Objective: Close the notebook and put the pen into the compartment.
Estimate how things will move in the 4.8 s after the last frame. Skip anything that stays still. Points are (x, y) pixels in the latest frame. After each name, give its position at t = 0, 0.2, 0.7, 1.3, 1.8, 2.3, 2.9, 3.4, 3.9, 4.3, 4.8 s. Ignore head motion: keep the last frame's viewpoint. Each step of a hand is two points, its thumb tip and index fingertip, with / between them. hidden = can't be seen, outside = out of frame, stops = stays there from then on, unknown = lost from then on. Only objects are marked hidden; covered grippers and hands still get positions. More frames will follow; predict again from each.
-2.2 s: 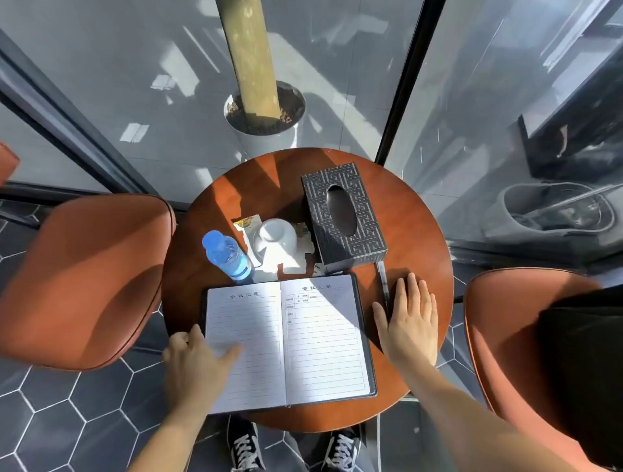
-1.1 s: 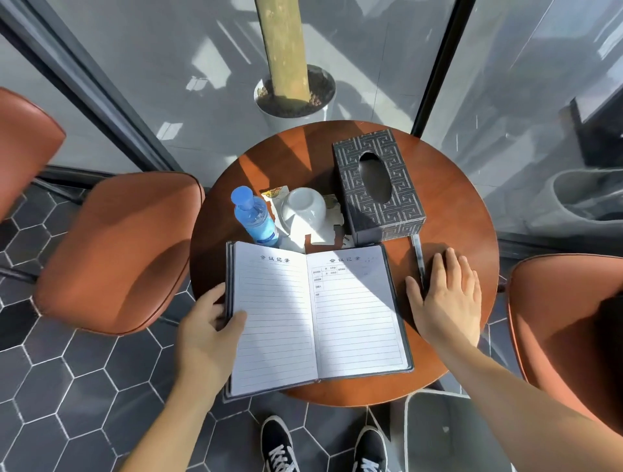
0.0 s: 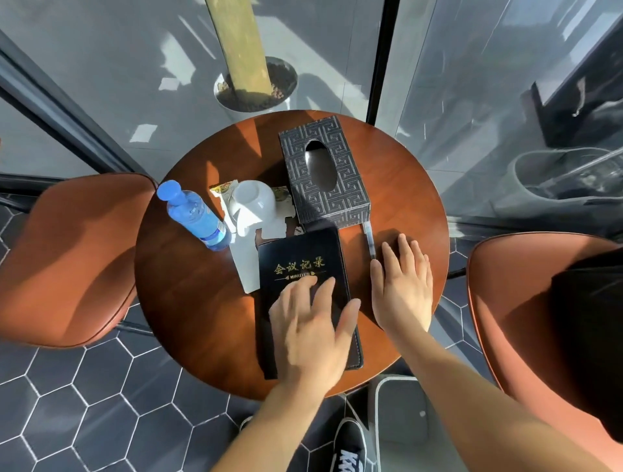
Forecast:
black notebook: (308, 300) (310, 302) (309, 307) (285, 307) (289, 304) (293, 303) (294, 307) (291, 312) (284, 312) (280, 312) (278, 311)
pen: (370, 243) (370, 243) (370, 243) (370, 243) (370, 243) (388, 248) (326, 222) (286, 245) (270, 254) (263, 247) hidden
left hand: (348, 299)/(329, 285) (299, 308)/(277, 287) (297, 308)/(256, 268) (256, 280)/(248, 247) (246, 272)/(252, 260) (252, 280)/(256, 267) (252, 285)/(258, 269) (260, 286)/(256, 263) (261, 288)/(254, 263) (256, 290)/(240, 244) (258, 288)/(245, 246)
right hand: (378, 259)/(388, 243) (387, 257)/(391, 245) (331, 292)/(345, 270) (325, 284)/(330, 277) (368, 232)/(377, 230) (384, 223)/(390, 219) (330, 220)/(337, 174) (290, 235)/(285, 227) (267, 245)/(263, 242) (270, 242)/(252, 233) (272, 272)/(245, 247)

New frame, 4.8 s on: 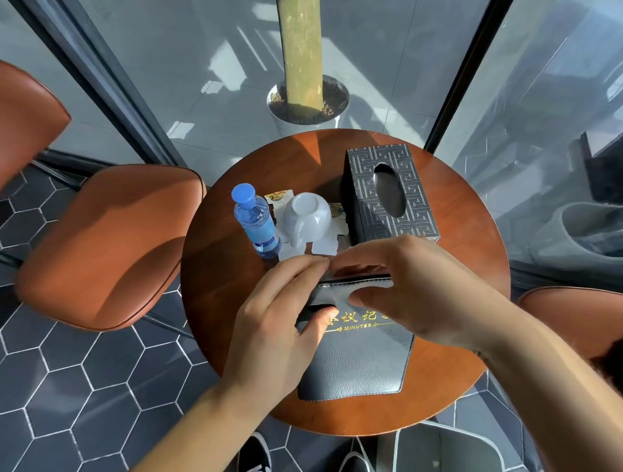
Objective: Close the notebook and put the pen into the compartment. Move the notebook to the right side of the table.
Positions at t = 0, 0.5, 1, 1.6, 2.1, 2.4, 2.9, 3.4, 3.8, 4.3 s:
black notebook: (354, 339) (355, 338) (354, 339) (356, 327) (463, 297) (475, 284) (453, 256) (456, 247) (454, 235) (455, 229)
left hand: (326, 307)/(322, 263) (327, 306)/(319, 255) (336, 305)/(322, 247) (338, 296)/(327, 249) (346, 288)/(326, 256) (344, 295)/(326, 264) (343, 293)/(322, 260) (342, 296)/(324, 264) stops
right hand: (350, 295)/(326, 264) (341, 292)/(329, 266) (341, 290)/(328, 268) (389, 313)/(382, 307) (513, 294)/(497, 320) (518, 275)/(506, 296) (495, 243)/(498, 240) (428, 256)/(442, 225) (426, 239)/(440, 210) (427, 235)/(442, 205)

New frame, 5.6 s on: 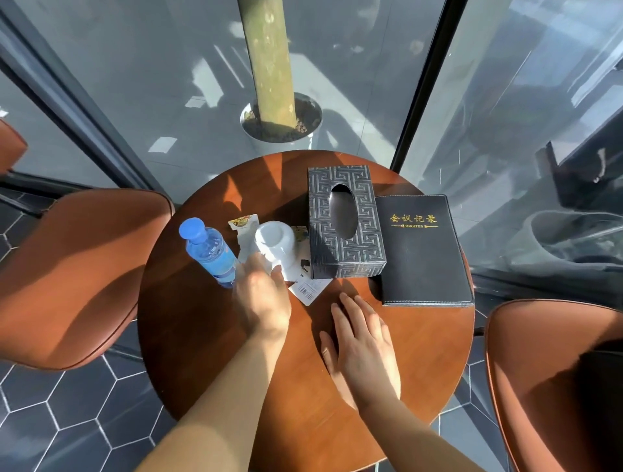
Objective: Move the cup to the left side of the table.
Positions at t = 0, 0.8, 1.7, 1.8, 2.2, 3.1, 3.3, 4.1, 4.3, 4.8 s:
white cup: (274, 244) (280, 287) (244, 318) (242, 321) (240, 320) (170, 265) (169, 256) (160, 245) stops
left hand: (276, 266)/(264, 261) (261, 327)/(267, 330) (230, 359)/(242, 359) (226, 362)/(236, 361) (230, 353)/(232, 369) (160, 292)/(161, 289) (160, 282)/(164, 281) (154, 273)/(136, 269) (159, 300)/(142, 281) (230, 276)/(199, 235)
right hand: (327, 331)/(339, 308) (329, 329)/(339, 309) (328, 330)/(340, 309) (330, 330)/(342, 309) (279, 320)/(280, 287) (278, 321)/(280, 288) (278, 322)/(280, 288) (276, 320)/(279, 290) (273, 316)/(281, 289) (278, 313)/(283, 294)

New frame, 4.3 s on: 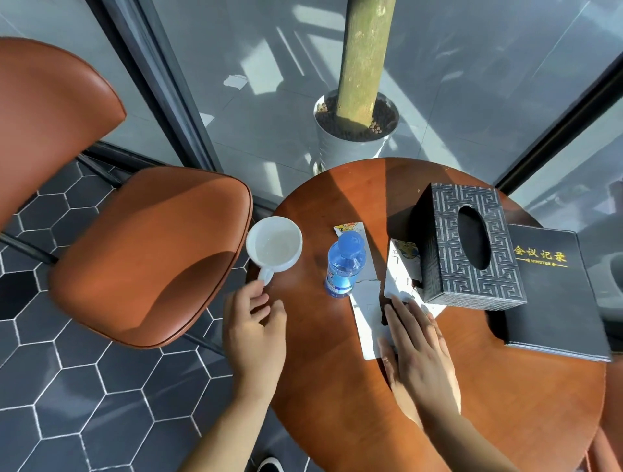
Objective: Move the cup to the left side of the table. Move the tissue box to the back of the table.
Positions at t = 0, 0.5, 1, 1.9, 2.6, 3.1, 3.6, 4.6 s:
blue plastic bottle: (346, 263) (342, 263) (353, 246) (387, 180) (385, 184) (385, 184) (383, 182) (377, 145)
dark patterned tissue box: (471, 246) (471, 246) (471, 246) (452, 195) (452, 188) (443, 196) (444, 191) (442, 172)
left hand: (280, 305)/(270, 284) (362, 293)/(330, 243) (375, 263)/(354, 233) (397, 203)/(390, 172) (460, 220)/(438, 199) (439, 227)/(415, 197) (398, 200)/(375, 172) (389, 156)/(376, 133)
right hand: (386, 337)/(391, 308) (397, 336)/(398, 315) (471, 274)/(479, 253) (476, 189)/(506, 167) (486, 173)/(502, 169) (481, 190)/(506, 188) (454, 208)/(473, 175) (444, 184)/(478, 170)

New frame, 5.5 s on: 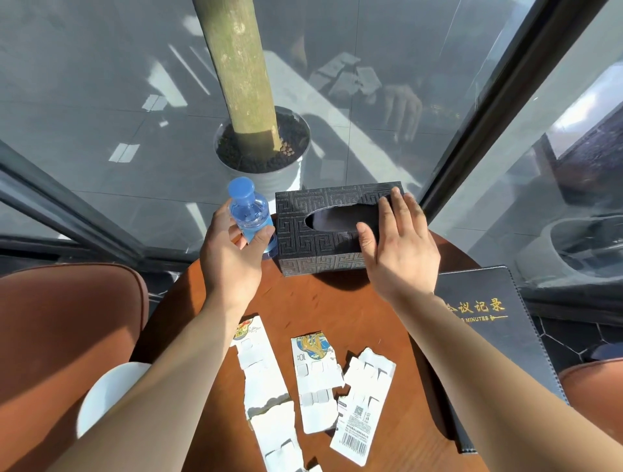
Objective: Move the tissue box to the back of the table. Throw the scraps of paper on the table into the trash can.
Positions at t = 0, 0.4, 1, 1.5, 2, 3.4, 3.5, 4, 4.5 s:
white paper scrap with yellow tip: (259, 362) (259, 362) (259, 362) (259, 362) (252, 350) (207, 409) (204, 413) (174, 450) (177, 467)
white torn paper scrap: (278, 440) (278, 440) (278, 440) (278, 440) (278, 440) (278, 440) (278, 440) (278, 440) outside
paper scrap with blue and yellow picture: (316, 381) (316, 381) (316, 381) (316, 381) (316, 381) (317, 398) (316, 400) (285, 428) (277, 422)
paper scrap with barcode: (363, 406) (363, 406) (363, 406) (363, 406) (369, 387) (297, 343) (295, 345) (266, 430) (256, 435)
left hand: (269, 228)/(245, 200) (267, 224)/(244, 196) (255, 265)/(229, 239) (263, 363)/(242, 315) (251, 332)/(228, 302) (214, 346)/(201, 345) (212, 350)/(199, 344) (193, 367)/(182, 353) (198, 381)/(188, 366)
right hand: (366, 219)/(391, 196) (372, 220)/(392, 198) (364, 221)/(387, 197) (355, 404)/(372, 359) (346, 425)/(383, 353) (301, 366)/(335, 329) (309, 364)/(332, 334) (283, 448)/(298, 382) (279, 433)/(281, 404)

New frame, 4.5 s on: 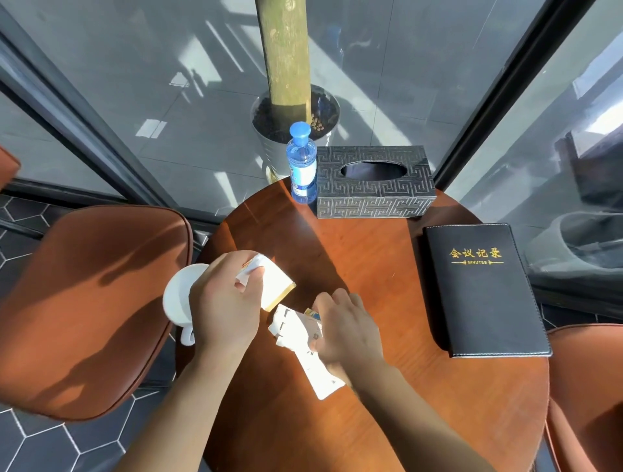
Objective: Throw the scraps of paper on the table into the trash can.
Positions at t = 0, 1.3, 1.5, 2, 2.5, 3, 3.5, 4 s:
white paper scrap with yellow tip: (270, 280) (350, 328) (368, 348) (263, 429) outside outside outside outside
white torn paper scrap: (320, 371) (414, 335) (435, 352) (422, 400) outside outside outside outside
paper scrap with barcode: (292, 328) (422, 322) (441, 339) (424, 394) outside outside outside outside
left hand: (259, 270)/(252, 259) (325, 327)/(326, 291) (335, 331)/(339, 290) (251, 344)/(272, 317) (173, 443)/(206, 414) outside outside outside
right hand: (309, 331)/(313, 308) (459, 323)/(446, 296) (489, 343)/(470, 309) (496, 407)/(468, 372) outside outside outside outside

